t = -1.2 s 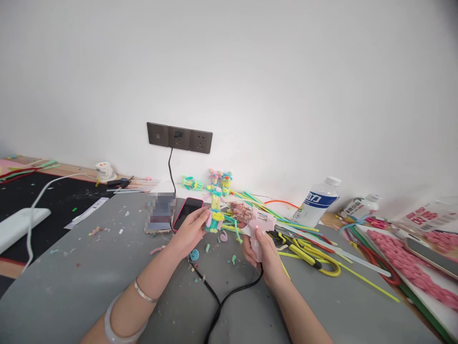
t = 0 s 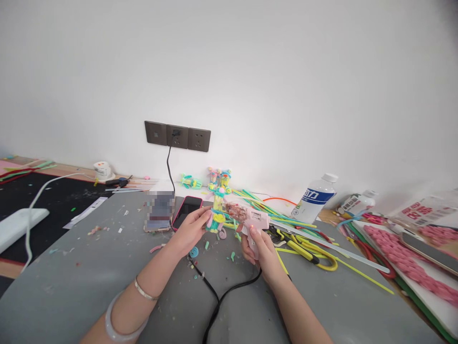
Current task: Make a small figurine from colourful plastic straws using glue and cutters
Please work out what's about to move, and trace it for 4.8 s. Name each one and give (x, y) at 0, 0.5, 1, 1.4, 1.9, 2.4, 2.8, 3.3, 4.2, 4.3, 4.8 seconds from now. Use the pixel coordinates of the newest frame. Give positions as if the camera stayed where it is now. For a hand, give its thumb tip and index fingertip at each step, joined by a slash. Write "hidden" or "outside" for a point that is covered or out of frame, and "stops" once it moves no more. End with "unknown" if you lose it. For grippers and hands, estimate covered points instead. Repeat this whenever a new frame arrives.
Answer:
pink hot glue gun: (250, 221) (254, 222) (250, 222) (250, 222) (251, 222) (250, 223) (254, 223) (263, 219) (113, 237) (112, 238) (118, 240)
left hand: (214, 209)/(217, 211) (215, 213)/(217, 208) (216, 213)/(218, 208) (216, 213)/(218, 209) (217, 214)/(218, 209) (217, 214)/(217, 209) (216, 214)/(216, 209) (216, 212)/(211, 215) (216, 212)/(208, 223) (216, 212)/(207, 223) (214, 208)/(206, 219)
right hand: (250, 225)/(240, 233) (253, 226)/(239, 232) (249, 229)/(237, 236) (248, 229)/(237, 236) (249, 229)/(239, 237) (245, 231)/(237, 235) (248, 230)/(238, 234) (264, 225)/(250, 238) (118, 259)/(123, 221) (117, 262)/(125, 230) (239, 252)/(241, 257)

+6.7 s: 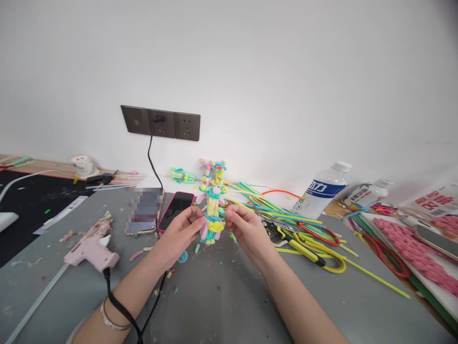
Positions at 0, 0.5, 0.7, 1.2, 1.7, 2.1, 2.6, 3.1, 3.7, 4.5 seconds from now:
right hand: (225, 209)/(226, 215) (223, 210)/(225, 219) (223, 210)/(225, 218) (223, 211)/(226, 219) (222, 212)/(225, 220) (222, 212)/(225, 220) (221, 213)/(226, 222) (221, 213)/(226, 223) (232, 205)/(232, 216) (208, 226)/(207, 221)

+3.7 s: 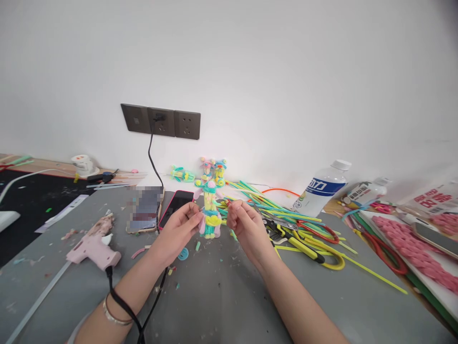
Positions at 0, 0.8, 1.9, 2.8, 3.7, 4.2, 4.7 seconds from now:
yellow, teal and pink pipe-cleaner figurine: (210, 207) (213, 202) (230, 189) (216, 198) (212, 201) stops
small green pipe-cleaner snippet: (198, 247) (198, 247) hidden (203, 213) (200, 209) (200, 211) (201, 214)
left hand: (206, 210)/(198, 218) (205, 211)/(202, 217) (203, 248)/(201, 251) (201, 211)/(206, 212) (198, 211)/(196, 213) (199, 211)/(194, 212) (201, 215)/(197, 215)
right hand: (232, 203)/(233, 214) (208, 224)/(208, 219) (225, 206)/(223, 204) (213, 218)/(212, 214) (208, 222)/(209, 217) stops

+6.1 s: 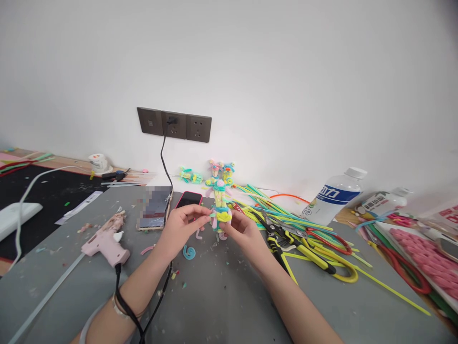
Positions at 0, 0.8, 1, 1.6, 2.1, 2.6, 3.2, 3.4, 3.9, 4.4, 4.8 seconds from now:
yellow, teal and pink pipe-cleaner figurine: (220, 203) (219, 204) (219, 204) (219, 204) (219, 205) (217, 205) (217, 206) (215, 207) (213, 209) stops
small green pipe-cleaner snippet: (212, 216) (212, 216) (210, 214) (202, 209) (206, 210) (206, 211) (206, 209) hidden hidden hidden hidden
left hand: (211, 215)/(211, 215) (211, 220)/(208, 221) (209, 217)/(208, 220) (207, 209)/(204, 217) (208, 209)/(207, 208) (208, 209)/(203, 215) (208, 209)/(204, 214) (209, 209)/(206, 214) (207, 208)/(205, 214) stops
right hand: (217, 224)/(217, 218) (214, 226)/(215, 221) (214, 227)/(215, 221) (215, 226)/(215, 221) (214, 227)/(215, 221) (214, 228)/(214, 222) (212, 231)/(214, 224) (211, 231)/(214, 226) (210, 233)/(214, 228) (209, 235)/(213, 229) (207, 238)/(213, 230)

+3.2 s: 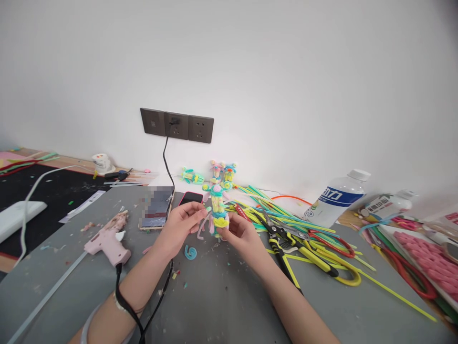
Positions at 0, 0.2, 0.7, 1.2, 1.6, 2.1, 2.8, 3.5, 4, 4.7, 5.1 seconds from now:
yellow, teal and pink pipe-cleaner figurine: (218, 206) (217, 208) (215, 209) (214, 211) stops

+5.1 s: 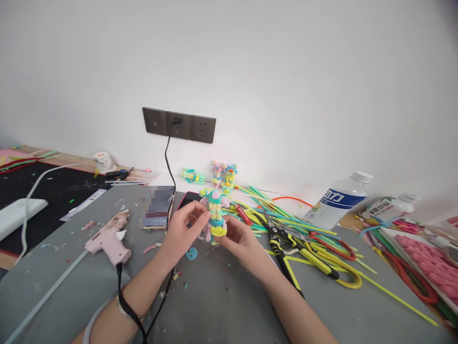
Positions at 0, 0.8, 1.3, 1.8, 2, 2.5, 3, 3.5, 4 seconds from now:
yellow, teal and pink pipe-cleaner figurine: (215, 213) (221, 204) (216, 206) (217, 210) (223, 220) (220, 223) (217, 221) (221, 221) (228, 229)
yellow and black cutting pliers: (283, 243) (283, 243) (283, 243) (283, 243) (283, 243) (305, 250) (358, 315) (341, 322) (300, 316)
left hand: (209, 210)/(207, 220) (216, 216)/(219, 210) (222, 221)/(219, 206) (220, 219)/(221, 210) (221, 222)/(225, 216) (220, 219)/(223, 216) (216, 212)/(221, 218) (215, 213)/(219, 214) (220, 220)/(225, 232)
right hand: (212, 239)/(214, 230) (219, 229)/(217, 223) (219, 229)/(222, 225) (281, 251)/(288, 240) (285, 275)/(303, 246) (312, 271)/(313, 269) (373, 325)/outside outside/(316, 325) outside/(285, 323)

